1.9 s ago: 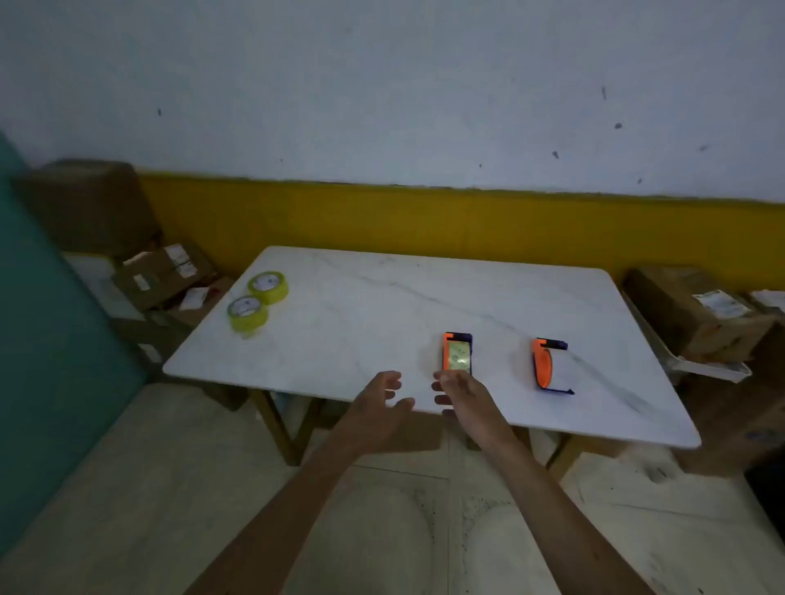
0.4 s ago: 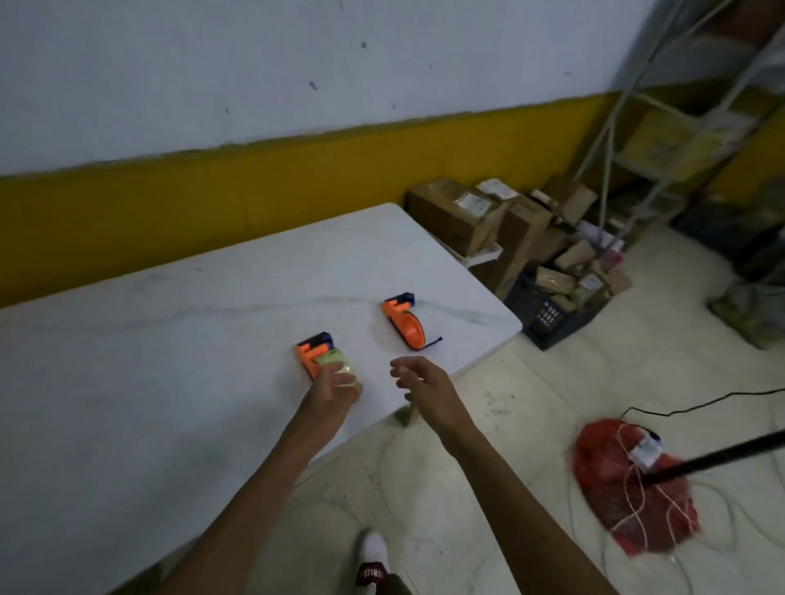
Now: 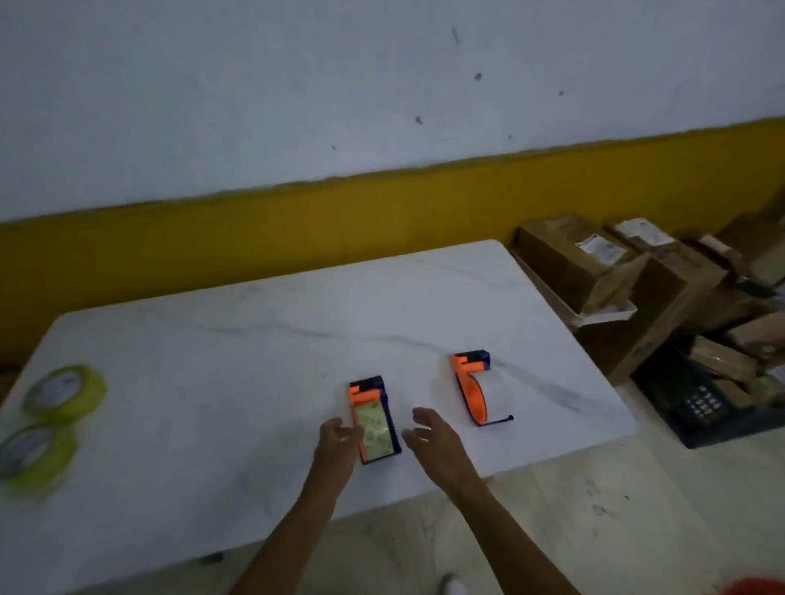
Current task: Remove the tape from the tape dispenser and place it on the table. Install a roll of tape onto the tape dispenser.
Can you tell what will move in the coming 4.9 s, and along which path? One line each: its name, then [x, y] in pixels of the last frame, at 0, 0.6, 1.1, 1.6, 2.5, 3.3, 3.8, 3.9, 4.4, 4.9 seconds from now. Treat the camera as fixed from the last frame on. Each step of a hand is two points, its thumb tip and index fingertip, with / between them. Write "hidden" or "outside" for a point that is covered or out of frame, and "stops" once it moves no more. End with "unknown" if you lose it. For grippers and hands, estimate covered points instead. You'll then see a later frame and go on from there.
orange and blue tape dispenser: [372, 415] [373, 428] [384, 424] [384, 424] [384, 424] [372, 434] [378, 436] [378, 439] [371, 432] [364, 431]
thin green-patterned tape roll: [374, 428] [404, 403] [293, 373] [174, 357] stops
yellow tape roll: [33, 456] [33, 456] [33, 456] [33, 456] [56, 435] [433, 382] [402, 418] [393, 422] [372, 421] [365, 413]
left hand: [361, 430]/[344, 423] [369, 433]/[379, 427] [302, 386]/[262, 359] [183, 362]/[144, 341] [55, 414]/[69, 414] [387, 407]/[352, 418] [369, 414]/[372, 423] [367, 404]/[377, 418] [361, 402]/[376, 408] [396, 443]/[384, 417]
right hand: [403, 434]/[410, 417] [407, 405]/[410, 396] [306, 361]/[296, 356] [220, 355]/[211, 358] [174, 380]/[174, 382] [430, 369]/[440, 382] [394, 389]/[401, 395] [391, 389]/[393, 395] [365, 380]/[357, 376] [355, 370]/[346, 366]

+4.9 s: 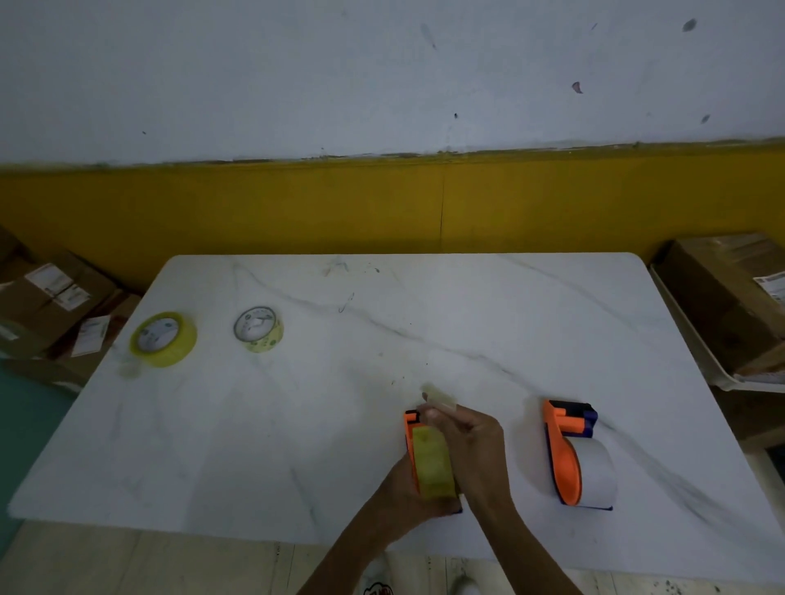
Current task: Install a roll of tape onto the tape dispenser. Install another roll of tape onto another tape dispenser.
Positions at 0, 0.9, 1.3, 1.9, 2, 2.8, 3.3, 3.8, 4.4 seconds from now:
orange and blue tape dispenser: [426, 459] [433, 432] [443, 436] [440, 441] [434, 438] [434, 420] stops
thin white tape roll: [591, 471] [591, 471] [591, 471] [591, 471] [591, 471] [587, 471] [637, 455] [497, 378] [307, 296]
yellow tape roll: [433, 461] [421, 448] [435, 442] [437, 444] [433, 442] stops
left hand: [462, 507]/[453, 465] [438, 441]/[433, 450] [446, 421]/[452, 440] [448, 411]/[459, 432] [444, 414]/[453, 433] [607, 457]/[599, 480] [587, 444]/[599, 454] [510, 399]/[460, 357] [205, 335]/[188, 317]
right hand: [431, 411]/[422, 404] [443, 376]/[442, 380] [454, 396]/[437, 402] [456, 433]/[438, 448] [453, 445]/[419, 469] [595, 448]/[598, 457] [637, 436]/[633, 435] [530, 357]/[520, 368] [313, 295]/[316, 299]

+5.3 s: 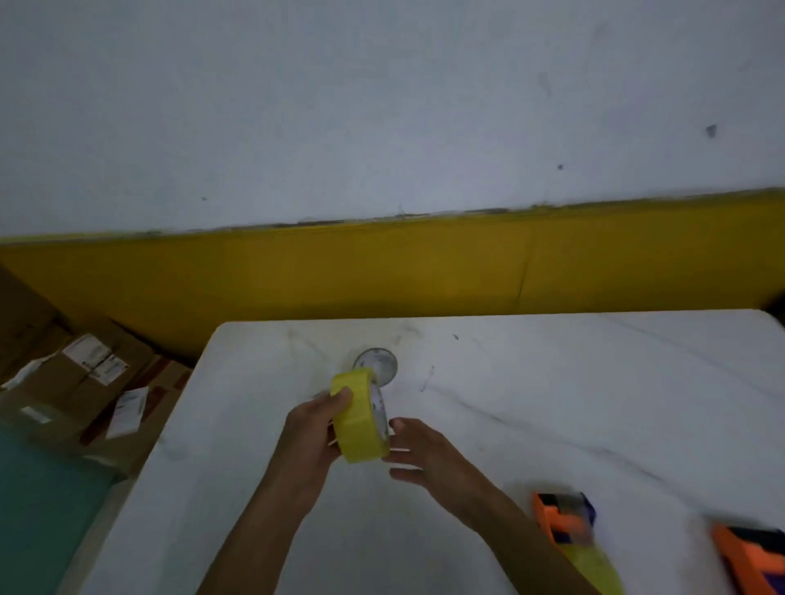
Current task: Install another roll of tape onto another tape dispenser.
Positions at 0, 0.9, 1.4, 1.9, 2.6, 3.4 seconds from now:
orange and blue tape dispenser: [754, 562] outside [719, 585] outside outside [739, 565]
yellow tape roll: [359, 415] outside outside outside outside outside
left hand: [348, 391]/[363, 390] outside outside outside outside outside
right hand: [397, 426]/[384, 428] outside outside outside outside outside

